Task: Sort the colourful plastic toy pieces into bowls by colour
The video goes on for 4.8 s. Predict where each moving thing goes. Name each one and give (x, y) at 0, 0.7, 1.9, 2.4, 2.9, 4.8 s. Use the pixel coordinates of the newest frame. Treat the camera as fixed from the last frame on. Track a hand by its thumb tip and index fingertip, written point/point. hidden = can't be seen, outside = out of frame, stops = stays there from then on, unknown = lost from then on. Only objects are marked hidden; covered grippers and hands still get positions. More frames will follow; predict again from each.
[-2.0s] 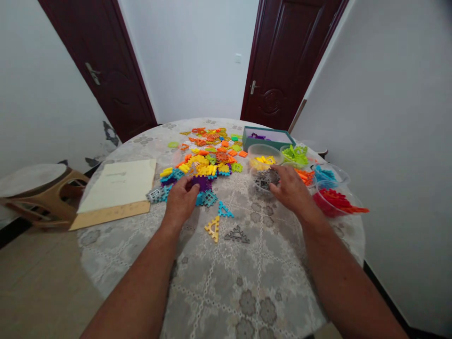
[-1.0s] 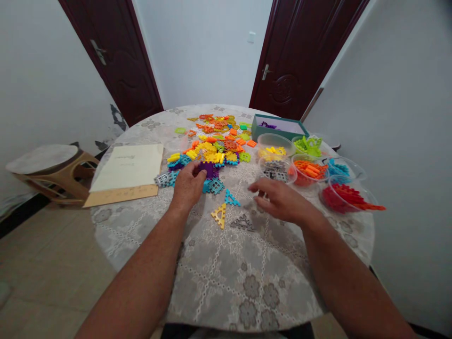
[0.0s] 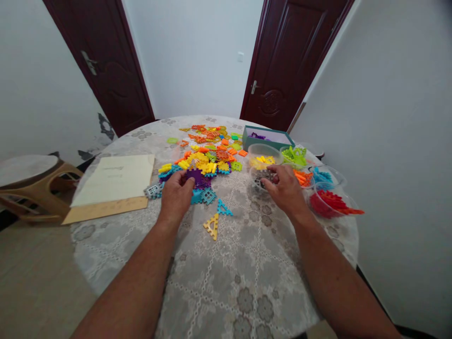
blue triangle piece: (223, 208) (225, 208) (215, 198) (213, 198) (212, 199) hidden
right hand: (265, 180)/(266, 170) (227, 213)/(220, 204) (219, 201)/(216, 197) (214, 201)/(213, 198) (209, 205)/(209, 194) (340, 178)/(339, 174)

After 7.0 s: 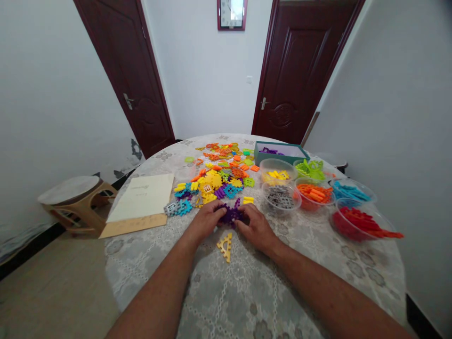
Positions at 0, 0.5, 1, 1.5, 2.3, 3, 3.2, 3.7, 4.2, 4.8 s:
bunch of purple gear pieces: (231, 214) (239, 210) (233, 209) (234, 211) (227, 208) (229, 206) (230, 208) (229, 211) (234, 209) (241, 207)
left hand: (227, 211)/(229, 213) (219, 203)/(218, 198) (229, 214)/(229, 201) (230, 218)/(228, 201) (221, 210)/(219, 198) (223, 210)/(222, 199) (230, 213)/(228, 199) (234, 219)/(236, 204) (233, 214)/(234, 198) (234, 208)/(236, 198)
right hand: (238, 222)/(236, 214) (246, 211)/(246, 207) (244, 209)/(244, 207) (241, 218)/(237, 205) (242, 219)/(239, 212) (242, 216)/(240, 214) (240, 218)/(237, 216) (234, 224)/(232, 215) (232, 218)/(235, 208) (237, 216)/(238, 210)

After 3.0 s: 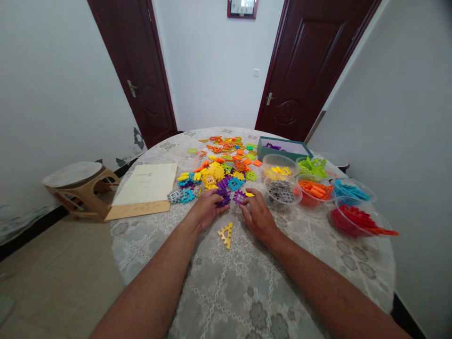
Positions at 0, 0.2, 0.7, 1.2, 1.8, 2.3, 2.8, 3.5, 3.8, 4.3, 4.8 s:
bunch of purple gear pieces: (230, 197) (231, 198) (230, 202) (235, 200) (242, 198) (281, 137) hidden hidden hidden hidden hidden
yellow triangle piece: (226, 234) (226, 234) (226, 234) (226, 234) (226, 234) (226, 234) (226, 234) (230, 235) (229, 233) (237, 223) (238, 213)
left hand: (224, 200)/(224, 190) (232, 203)/(230, 190) (235, 209)/(237, 195) (234, 204)/(236, 189) (236, 199)/(238, 190) (229, 197)/(231, 193) (226, 199)/(230, 195) stops
right hand: (243, 206)/(241, 205) (240, 209)/(238, 207) (235, 214)/(233, 206) (233, 208)/(236, 199) (238, 206)/(239, 201) (274, 143)/(278, 141) (270, 158)/(269, 155) (231, 241)/(223, 232) (233, 238)/(225, 235) (238, 229)/(232, 225) (239, 213)/(239, 207)

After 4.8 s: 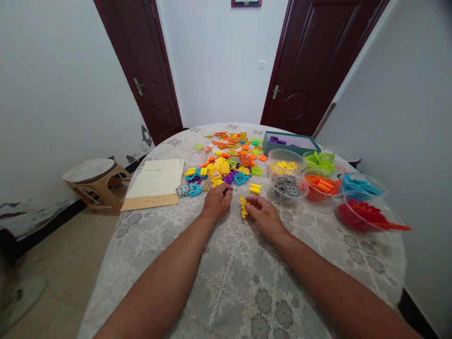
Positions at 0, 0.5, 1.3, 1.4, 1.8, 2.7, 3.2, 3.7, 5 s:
yellow triangle piece: (244, 206) (242, 207) (236, 194) (235, 193) (235, 191) (257, 180) hidden hidden hidden
yellow connector piece: (255, 188) (255, 188) (247, 190) (244, 191) (242, 194) (260, 175) hidden hidden hidden
blue square gear: (194, 190) (194, 190) (194, 190) (194, 190) (194, 190) (194, 190) (194, 190) hidden (215, 210)
left hand: (229, 192)/(233, 191) (241, 201)/(239, 198) (231, 189)/(228, 193) (231, 188)/(228, 191) (232, 188)/(230, 188) (225, 185)/(226, 191) (227, 196)/(229, 198) (190, 182)/(186, 171) (213, 219)/(219, 198)
right hand: (245, 206)/(245, 200) (247, 207)/(242, 200) (246, 188)/(245, 193) (246, 187)/(244, 191) (245, 188)/(241, 193) (258, 179)/(257, 176) (284, 161)/(285, 156) (214, 189)/(214, 180) (204, 185)/(204, 188)

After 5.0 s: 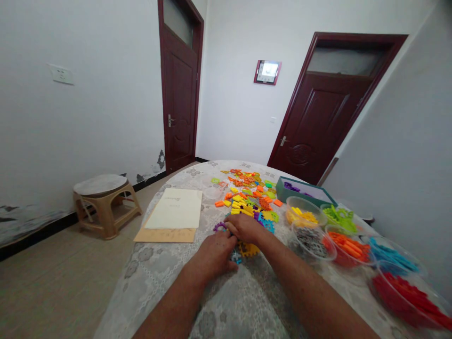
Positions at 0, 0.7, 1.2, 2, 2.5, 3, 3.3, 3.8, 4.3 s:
yellow connector piece: hidden hidden (255, 260) (248, 250) (246, 256) (246, 255) (246, 253) (246, 250) (242, 247)
yellow square frame gear: (247, 249) (262, 271) (259, 278) (256, 271) (261, 274) stops
blue square gear: (236, 257) (244, 259) (244, 259) (245, 260) (238, 260) stops
blue square gear: hidden hidden hidden (256, 255) (279, 249) (277, 247) (280, 245) (273, 248) (278, 245)
left hand: (234, 270)/(240, 243) (240, 270)/(243, 248) (250, 276)/(250, 240) (243, 261)/(249, 247) (244, 282)/(248, 247) (243, 262)/(247, 248) (244, 261)/(247, 245) (243, 258)/(245, 242) (240, 255)/(240, 239)
right hand: (226, 224)/(224, 227) (255, 246)/(248, 236) (264, 265)/(262, 247) (265, 265)/(255, 256) (279, 252)/(272, 248) (281, 244)/(279, 247) (285, 246)/(284, 246) (278, 246)/(275, 240) (284, 246)/(280, 239)

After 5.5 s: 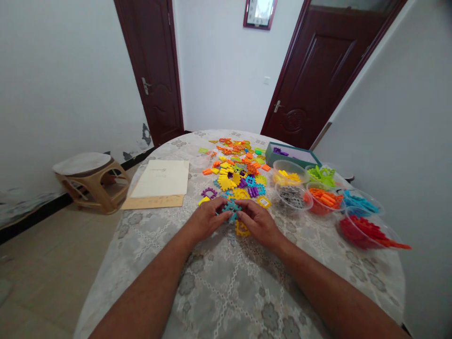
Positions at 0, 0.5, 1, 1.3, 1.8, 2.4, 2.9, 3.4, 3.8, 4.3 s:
yellow connector piece: (259, 228) (259, 228) (259, 228) (259, 228) (258, 227) (257, 225) (241, 212) (289, 165) hidden hidden
blue square gear: (231, 209) (225, 201) stops
left hand: (231, 213)/(233, 209) (200, 189)/(199, 188) (214, 198)/(214, 193) (224, 217)/(229, 207) (236, 215)/(236, 205) (231, 210)/(230, 201) (236, 215)/(237, 207) (211, 189)/(209, 187) (213, 198)/(210, 191) (217, 202)/(213, 199)
right hand: (240, 213)/(234, 203) (236, 210)/(234, 200) (261, 189)/(257, 194) (251, 194)/(249, 193) (238, 212)/(234, 209) (257, 231)/(257, 227) (235, 218)/(238, 210) (289, 170)/(288, 166) (293, 169)/(290, 165) (247, 230)/(245, 221)

